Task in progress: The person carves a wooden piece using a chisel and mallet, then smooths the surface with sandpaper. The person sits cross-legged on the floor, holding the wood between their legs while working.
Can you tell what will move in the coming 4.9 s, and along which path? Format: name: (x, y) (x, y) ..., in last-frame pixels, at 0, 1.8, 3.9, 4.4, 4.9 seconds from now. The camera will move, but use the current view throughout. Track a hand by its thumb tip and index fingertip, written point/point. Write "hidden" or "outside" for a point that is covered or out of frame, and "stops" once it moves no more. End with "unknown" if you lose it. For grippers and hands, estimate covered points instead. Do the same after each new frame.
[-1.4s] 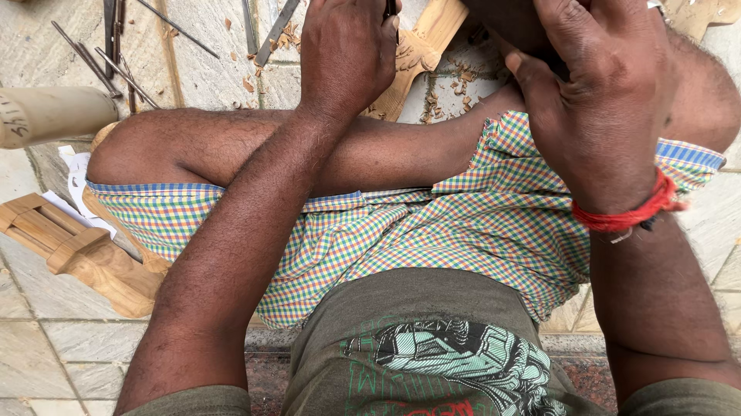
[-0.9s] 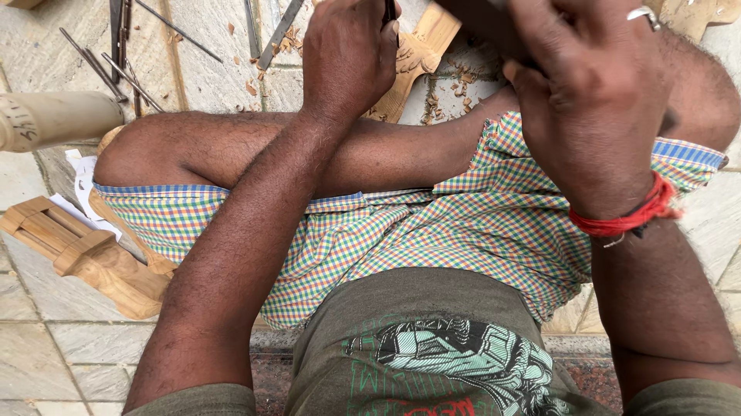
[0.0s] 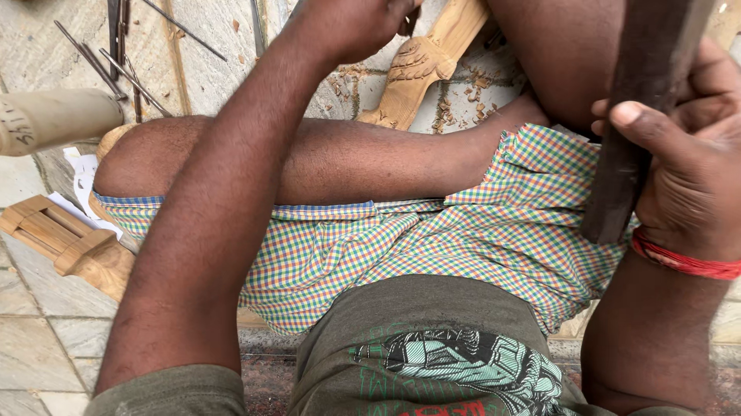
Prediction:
dark flat wooden mallet: (643, 104) (652, 78) hidden hidden (587, 34)
thin dark metal chisel: (412, 21) (427, 35) (419, 41) hidden hidden
left hand: outside/(401, 15) (424, 16)/(410, 24) (415, 26)/(406, 30) unknown
right hand: (621, 111)/(654, 45) (627, 55)/(637, 77) (572, 48)/(575, 39) (585, 48)/(584, 34) (564, 58)/(559, 35)

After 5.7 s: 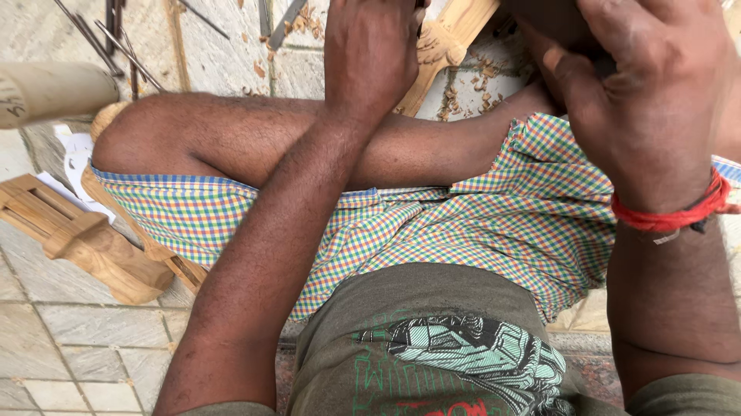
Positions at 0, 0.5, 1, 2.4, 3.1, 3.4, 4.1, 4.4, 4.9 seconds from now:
carved wooden furniture leg: (439, 46) (439, 46) (439, 46) outside outside hidden outside outside outside
dark flat wooden mallet: (562, 25) (562, 24) (722, 234) (687, 243) (726, 230) stops
thin dark metal chisel: (419, 6) outside outside outside stops
left hand: (412, 17)/(410, 2) (412, 18)/(406, 2) (310, 22)/(301, 19) (424, 29)/outside (448, 37)/outside (432, 34)/outside outside outside outside
right hand: (571, 61)/(575, 20) (594, 94)/(618, 17) outside (665, 246)/(738, 260) outside outside (462, 139)/(460, 115) outside outside

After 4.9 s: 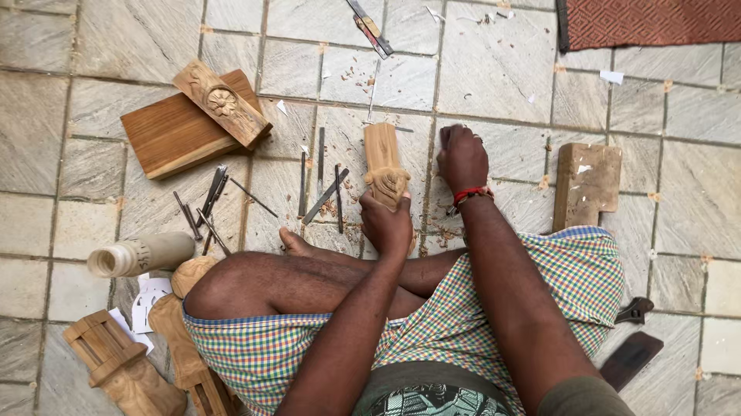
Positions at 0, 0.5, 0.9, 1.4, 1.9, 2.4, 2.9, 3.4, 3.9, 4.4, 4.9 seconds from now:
carved wooden furniture leg: (387, 178) (385, 172) (387, 174) (387, 173) (395, 179) (394, 184) (394, 180) (395, 180) (395, 171) (392, 171) (391, 163)
folded dark brown sandpaper: (445, 136) (409, 170) (408, 184) (407, 166) (439, 162) (413, 197) (418, 191) (412, 203) (417, 192) (415, 179) (417, 177)
left hand: (408, 196)/(374, 194) (411, 193)/(375, 184) (410, 197)/(377, 184) (413, 200)/(378, 187) (419, 201)/(380, 189) (416, 203)/(383, 190) (424, 211)/(383, 188) (430, 220)/(378, 197) stops
right hand: (440, 152)/(452, 133) (410, 163)/(413, 163) (402, 162)/(408, 169) (403, 162)/(412, 170) (434, 153)/(433, 158) (414, 175)/(422, 183) (420, 179)/(424, 181) (419, 181)/(422, 185) (414, 182)/(420, 190) (413, 174)/(418, 182) (418, 166)/(425, 173)

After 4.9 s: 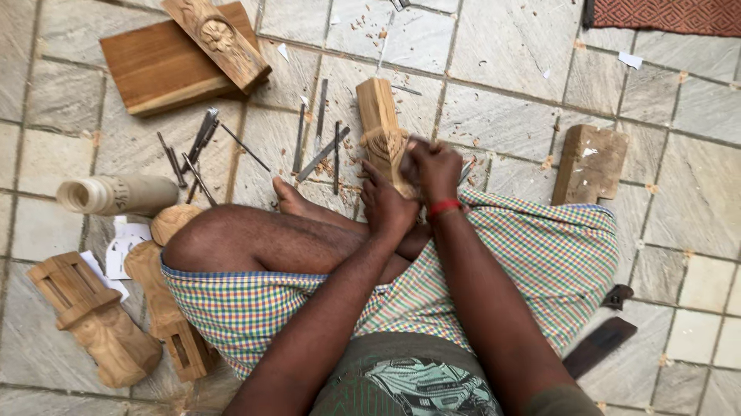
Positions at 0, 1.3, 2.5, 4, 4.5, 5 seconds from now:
carved wooden furniture leg: (386, 141) (403, 135) (568, 244) (687, 305) stops
folded dark brown sandpaper: (411, 158) (464, 131) (493, 161) stops
left hand: (421, 204)/(360, 168) (423, 197)/(372, 154) (453, 206)/(445, 180) (513, 286)/(508, 275) (472, 288)/(467, 291) (452, 280)/(444, 274)
right hand: (414, 148)/(421, 155) (472, 126)/(470, 128) (669, 117)/(733, 99) (621, 267)/(615, 261) (559, 317)/(573, 308) (640, 127)/outside

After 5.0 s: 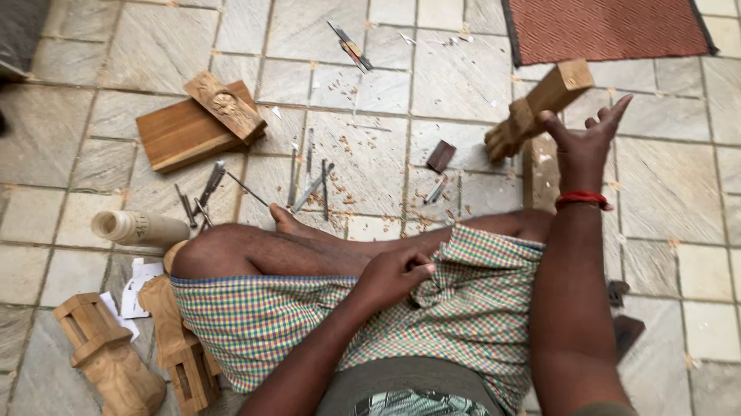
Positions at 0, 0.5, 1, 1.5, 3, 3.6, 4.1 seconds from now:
carved wooden furniture leg: (533, 113) (440, 124) (370, 158) (372, 145) (367, 136) (370, 139) (374, 148)
folded dark brown sandpaper: (440, 156) (444, 152) (448, 149) (440, 143) (400, 151) (401, 166) (399, 161)
left hand: (431, 271)/(426, 273) (376, 186)/(370, 183) (404, 193)/(398, 194) (411, 188)/(386, 185) (411, 183)/(388, 174) (404, 189)/(378, 176) (399, 196)/(376, 187)
right hand: (543, 120)/(622, 99) (478, 111)/(487, 105) (451, 150)/(441, 128) (432, 143)/(434, 138) (393, 151)/(404, 149) (390, 171)/(403, 166) (399, 166)/(409, 162)

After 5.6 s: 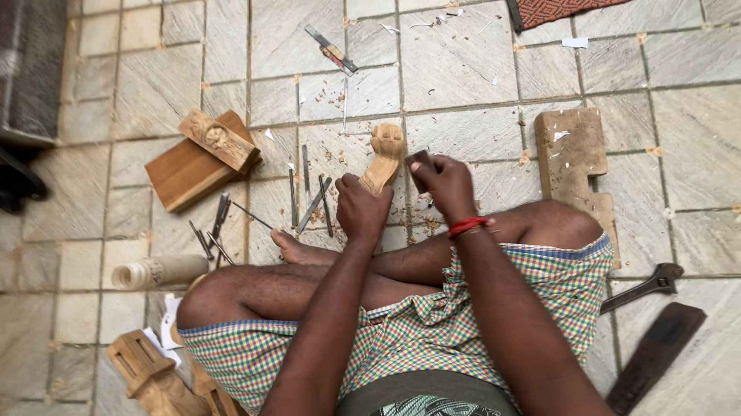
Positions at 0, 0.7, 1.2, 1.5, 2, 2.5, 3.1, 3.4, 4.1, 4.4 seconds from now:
folded dark brown sandpaper: (419, 169) (374, 147) (375, 156) (374, 154) (391, 164) (393, 146) (402, 138) (382, 134) (387, 134) (385, 122)
left hand: (390, 189)/(355, 184) (374, 221)/(351, 189) (376, 220)/(355, 190) (379, 220)/(356, 191) (378, 218)/(356, 191) (380, 220)/(353, 190) (385, 224)/(363, 195) (389, 218)/(364, 198) (391, 216)/(363, 196) (392, 214)/(372, 200)
right hand: (414, 166)/(417, 169) (369, 156)/(387, 159) (370, 157)/(384, 154) (371, 158)/(382, 158) (378, 160)/(394, 160) (390, 157)/(408, 165) (395, 140)/(401, 137) (378, 137)/(386, 134) (387, 138)/(393, 135) (383, 132)/(395, 131)

